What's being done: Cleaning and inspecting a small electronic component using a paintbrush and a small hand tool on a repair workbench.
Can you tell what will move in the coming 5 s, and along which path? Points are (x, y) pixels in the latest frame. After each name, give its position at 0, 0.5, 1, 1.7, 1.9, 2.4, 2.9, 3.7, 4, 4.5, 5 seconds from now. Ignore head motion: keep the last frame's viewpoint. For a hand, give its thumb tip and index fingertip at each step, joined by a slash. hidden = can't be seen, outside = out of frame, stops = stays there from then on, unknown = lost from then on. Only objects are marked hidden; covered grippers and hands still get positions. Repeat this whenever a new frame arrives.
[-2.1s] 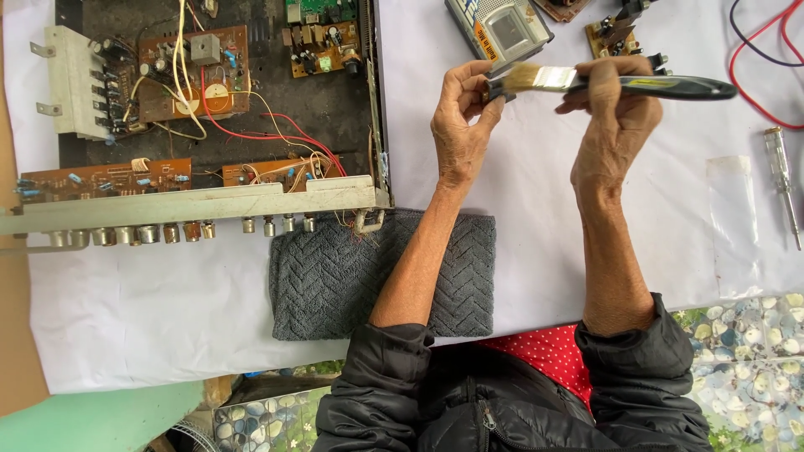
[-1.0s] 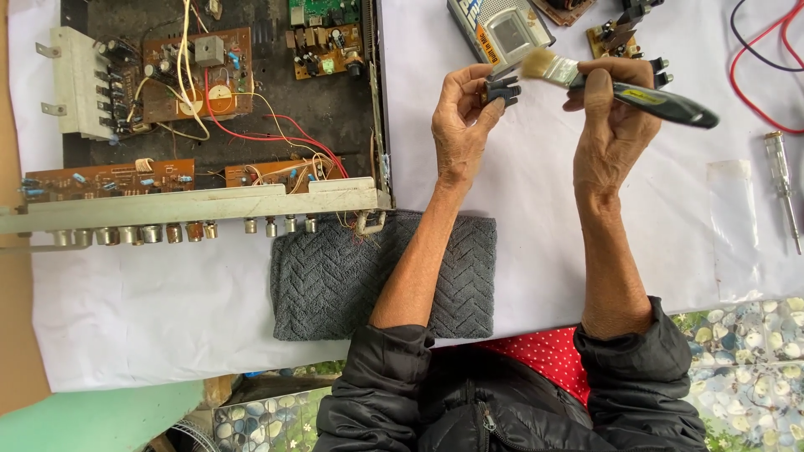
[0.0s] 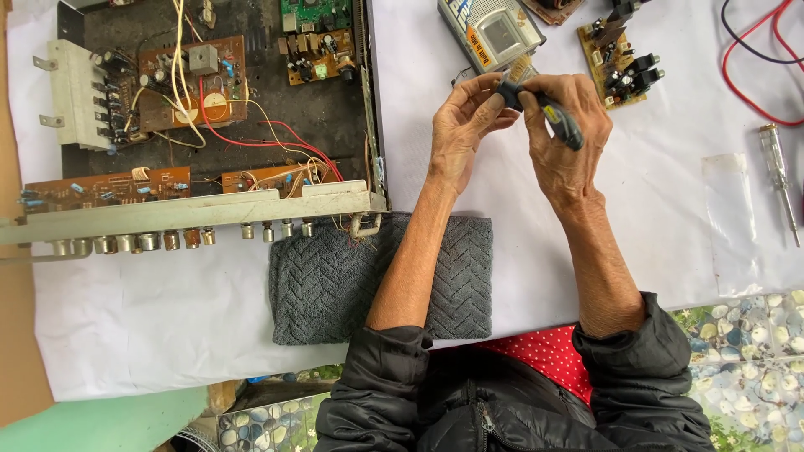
black-handled paintbrush: (543, 104) (530, 110) (523, 111) (580, 102) (561, 107) (559, 109) (572, 101) (575, 66) (598, 63) (583, 71) (520, 88)
small black electronic component: (509, 94) (504, 92) (501, 92) (489, 91) (489, 92) (487, 92) (496, 97) (479, 84) (477, 81) (484, 103) (480, 104)
left hand: (500, 101)/(501, 79) (496, 102)/(497, 83) (495, 99)/(497, 72) (481, 93)/(486, 64) (479, 92)/(484, 66) (480, 91)/(483, 68) (494, 96)/(493, 67) (470, 87)/(471, 58) (470, 90)/(469, 57) (487, 117)/(485, 74) (466, 95)/(469, 62)
right hand: (527, 92)/(528, 92) (513, 98)/(516, 97) (506, 102)/(510, 98) (558, 90)/(555, 80) (541, 98)/(538, 84) (535, 98)/(526, 91) (553, 89)/(543, 84) (564, 44)/(550, 53) (592, 42)/(568, 54) (564, 51)/(553, 53) (506, 81)/(503, 60)

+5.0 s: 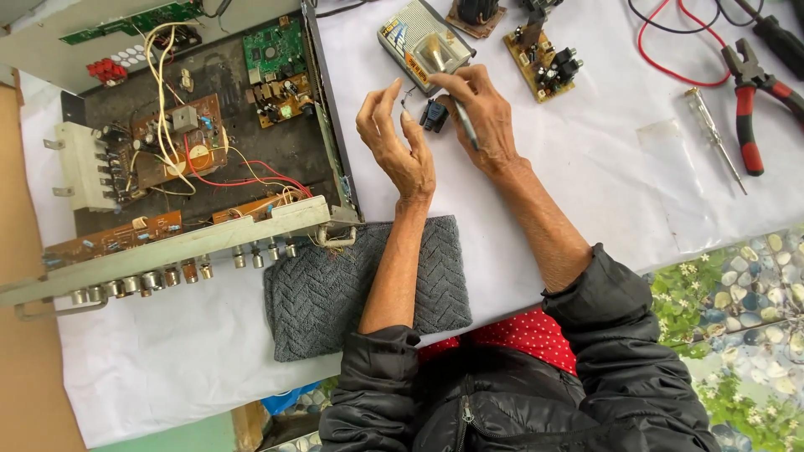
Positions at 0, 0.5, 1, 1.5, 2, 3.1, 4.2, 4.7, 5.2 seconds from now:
black-handled paintbrush: (455, 98) (440, 103) (436, 98) stops
left hand: (400, 112)/(396, 85) (569, 255)/(586, 192) (537, 311)/(616, 237) (540, 311)/(597, 232) (564, 307)/(643, 283) (617, 332)/(639, 335) (600, 348)/(649, 354) (594, 313)/(637, 326) (609, 349)/(649, 347)
right hand: (442, 95)/(433, 77) (440, 111)/(424, 93) (437, 105)/(423, 91) (437, 104)/(422, 88) (434, 104)/(418, 86) (448, 105)/(421, 85) (434, 103)/(421, 82) (434, 103)/(421, 83) (426, 105)/(421, 81)

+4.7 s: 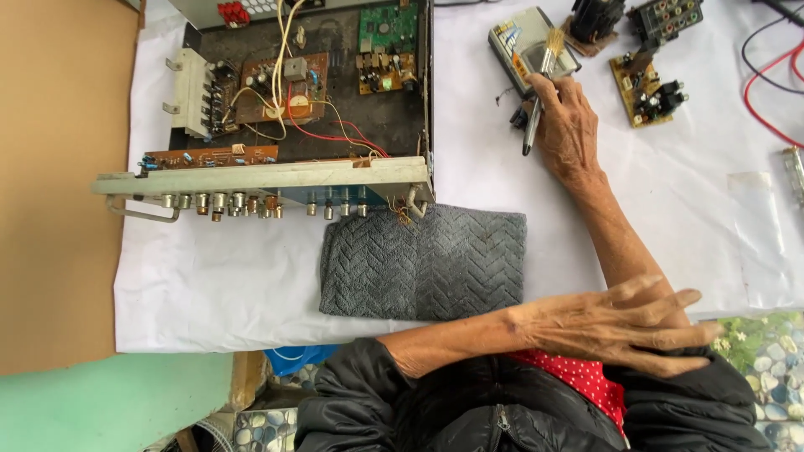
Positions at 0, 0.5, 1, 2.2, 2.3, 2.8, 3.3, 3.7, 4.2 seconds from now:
black-handled paintbrush: (541, 90) (542, 92) (562, 84) (626, 86) (618, 85) (596, 95) (601, 82) (574, 106) (612, 89)
small black electronic component: (520, 116) (520, 116) (520, 116) (516, 98) (514, 99) (497, 101) (510, 98) (487, 91) (505, 95)
left hand: (654, 337)/(702, 357) (661, 375)/(708, 381) (509, 108)/(511, 98) (522, 99)/(512, 90) (522, 99)/(511, 92) (508, 100)/(496, 93) (513, 100)/(504, 90) (494, 93)/(487, 85) (513, 104)/(502, 80)
right hand: (534, 102)/(530, 78) (525, 102)/(531, 76) (548, 90)/(552, 62) (636, 70)/(605, 73) (631, 71)/(600, 74) (592, 78)/(571, 89) (598, 74)/(581, 73) (564, 99)/(546, 102) (604, 76)/(584, 83)

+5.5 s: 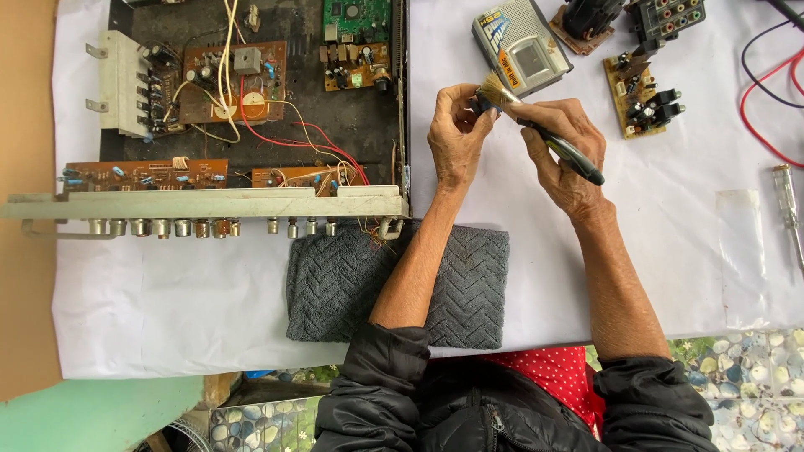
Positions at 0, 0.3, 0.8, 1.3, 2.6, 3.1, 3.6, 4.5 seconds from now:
black-handled paintbrush: (538, 129) (536, 129) (570, 124) (549, 129) (565, 120) (552, 128) (560, 126) (558, 112)
small black electronic component: (482, 103) (472, 99) (478, 98) (477, 99) (499, 109) (486, 106) (492, 104) (524, 115)
left hand: (495, 110)/(476, 91) (488, 102)/(470, 91) (484, 107)/(473, 87) (488, 105)/(476, 87) (504, 117)/(499, 94) (492, 117)/(481, 78) (497, 118)/(482, 77) (529, 123)/(529, 103)
right hand: (523, 123)/(514, 107) (522, 126)/(512, 113) (561, 114)/(542, 104) (536, 122)/(522, 114) (562, 111)/(546, 105) (546, 116)/(531, 112) (552, 113)/(538, 108) (543, 103)/(547, 90)

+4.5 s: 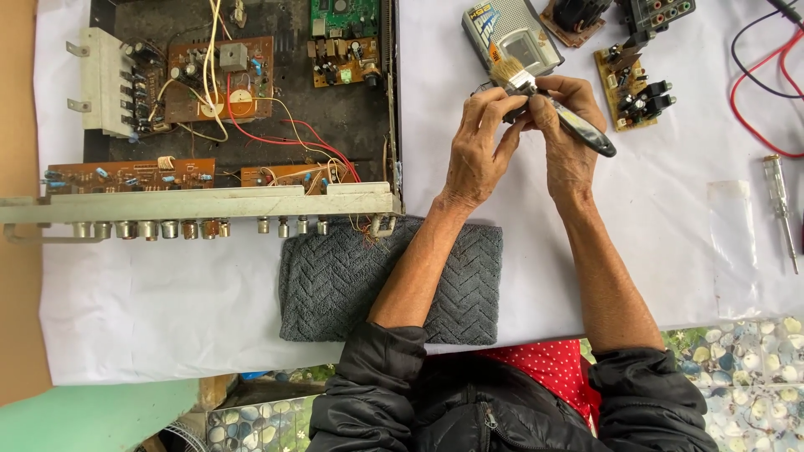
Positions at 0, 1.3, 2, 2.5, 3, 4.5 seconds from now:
black-handled paintbrush: (550, 107) (577, 109) (542, 140) (563, 126) (559, 123) (557, 130)
small black electronic component: (516, 110) (500, 98) (474, 87) (484, 96) (486, 96) (489, 102)
left hand: (521, 118)/(522, 98) (499, 108)/(494, 97) (475, 97)/(467, 89) (489, 100)/(484, 91) (490, 101)/(484, 88) (493, 108)/(495, 87)
right hand: (535, 98)/(539, 85) (578, 93)/(572, 87) (535, 130)/(512, 121) (558, 112)/(538, 101) stops

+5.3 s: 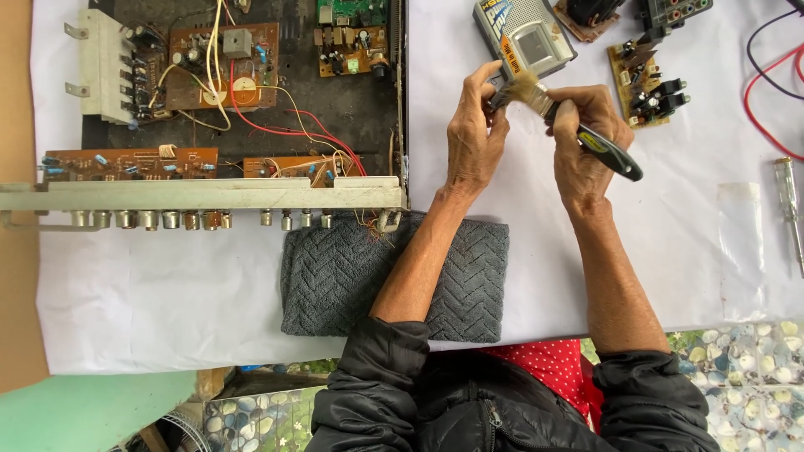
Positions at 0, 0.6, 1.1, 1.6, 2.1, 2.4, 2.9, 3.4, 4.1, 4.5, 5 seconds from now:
black-handled paintbrush: (572, 126) (568, 128) (566, 128) (597, 112) (552, 113) (587, 115) (588, 150) (714, 199) (645, 99) (614, 110) (619, 114)
small black electronic component: (500, 95) (493, 100) (495, 99) (497, 89) (452, 81) (454, 80) (459, 82) (466, 83) (501, 88) (505, 91) (511, 90)
left hand: (495, 114)/(496, 67) (494, 113)/(491, 70) (494, 115)/(494, 69) (504, 100)/(491, 71) (454, 94)/(437, 64) (458, 95)/(443, 67) (460, 96)/(448, 67) (467, 98)/(455, 68) (498, 100)/(493, 73) (502, 98)/(500, 68) (502, 96)/(513, 67)
right hand: (570, 105)/(548, 99) (557, 107)/(543, 105) (559, 107)/(543, 103) (596, 92)/(580, 86) (536, 101)/(531, 88) (574, 92)/(557, 97) (571, 133)/(566, 146) (662, 181)/(653, 185) (631, 65)/(599, 79) (598, 84)/(575, 94) (607, 90)/(588, 86)

